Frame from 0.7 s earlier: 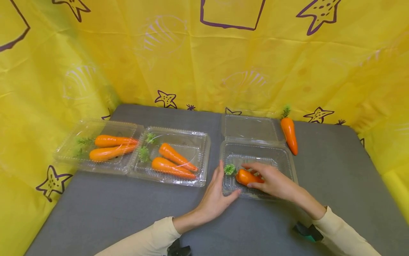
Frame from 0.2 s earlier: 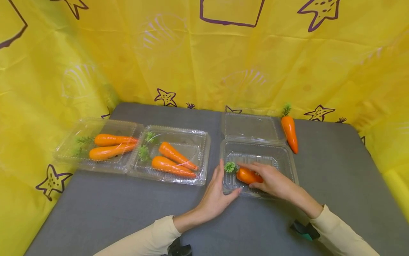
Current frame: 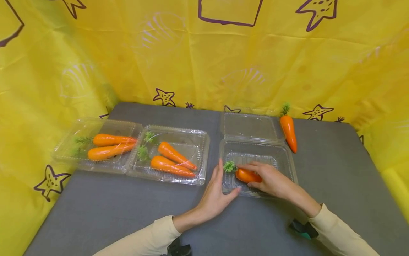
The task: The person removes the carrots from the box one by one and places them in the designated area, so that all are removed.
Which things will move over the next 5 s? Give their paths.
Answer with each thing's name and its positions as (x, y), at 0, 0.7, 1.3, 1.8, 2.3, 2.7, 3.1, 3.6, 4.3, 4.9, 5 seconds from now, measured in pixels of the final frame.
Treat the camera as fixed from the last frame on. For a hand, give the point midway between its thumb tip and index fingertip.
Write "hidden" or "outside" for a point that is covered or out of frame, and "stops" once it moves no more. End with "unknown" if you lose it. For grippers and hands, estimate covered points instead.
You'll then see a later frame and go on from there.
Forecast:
orange toy carrot: (250, 176) (256, 162) (266, 152) (288, 145) (296, 142) hidden (302, 132) (308, 131) (299, 132) stops
right hand: (241, 176) (250, 162) (261, 151) (280, 138) (285, 129) (290, 123) (300, 118) (305, 117) stops

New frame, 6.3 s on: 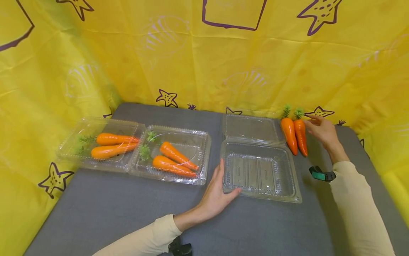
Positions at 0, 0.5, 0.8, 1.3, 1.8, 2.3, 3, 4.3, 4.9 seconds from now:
right hand: (306, 118) (300, 115) (296, 115) (288, 116) (276, 123) (259, 130) (233, 141) (198, 162) (201, 165)

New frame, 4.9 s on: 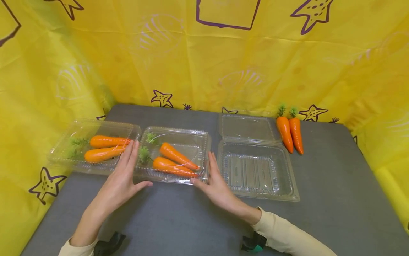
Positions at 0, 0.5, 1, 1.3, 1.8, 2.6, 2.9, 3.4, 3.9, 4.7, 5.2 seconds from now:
right hand: (198, 165) (197, 171) (197, 174) (197, 172) (194, 168) (195, 169) (196, 170) (196, 170) (195, 170) (192, 164) (192, 165)

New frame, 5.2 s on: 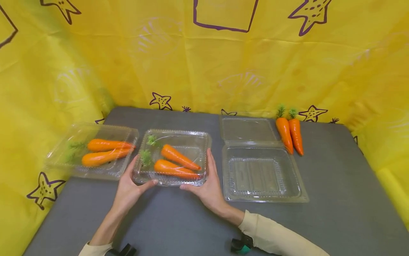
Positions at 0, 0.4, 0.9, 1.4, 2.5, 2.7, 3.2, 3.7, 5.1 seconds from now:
left hand: (143, 167) (144, 166) (138, 166) (137, 166) (135, 165) (135, 165) (132, 165) (134, 165) (136, 165)
right hand: (192, 167) (192, 168) (192, 169) (197, 166) (198, 166) (198, 164) (195, 161) (196, 152) (206, 109)

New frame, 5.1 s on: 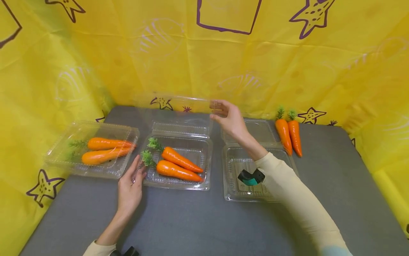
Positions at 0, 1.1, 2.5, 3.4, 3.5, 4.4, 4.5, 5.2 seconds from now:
right hand: (208, 109) (212, 108) (203, 113) (172, 129) (170, 133) (167, 151) stops

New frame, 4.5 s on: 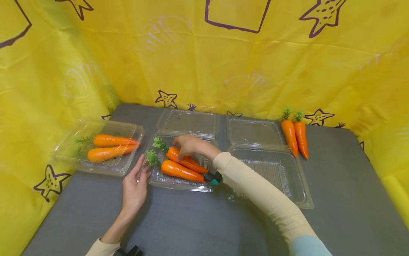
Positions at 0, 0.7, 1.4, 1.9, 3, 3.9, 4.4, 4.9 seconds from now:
orange toy carrot: (184, 160) (184, 157) (184, 147) (191, 139) (212, 131) (239, 124) (251, 122) (266, 121)
right hand: (171, 153) (172, 152) (172, 141) (180, 131) (205, 121) (234, 112) (249, 110) (266, 108)

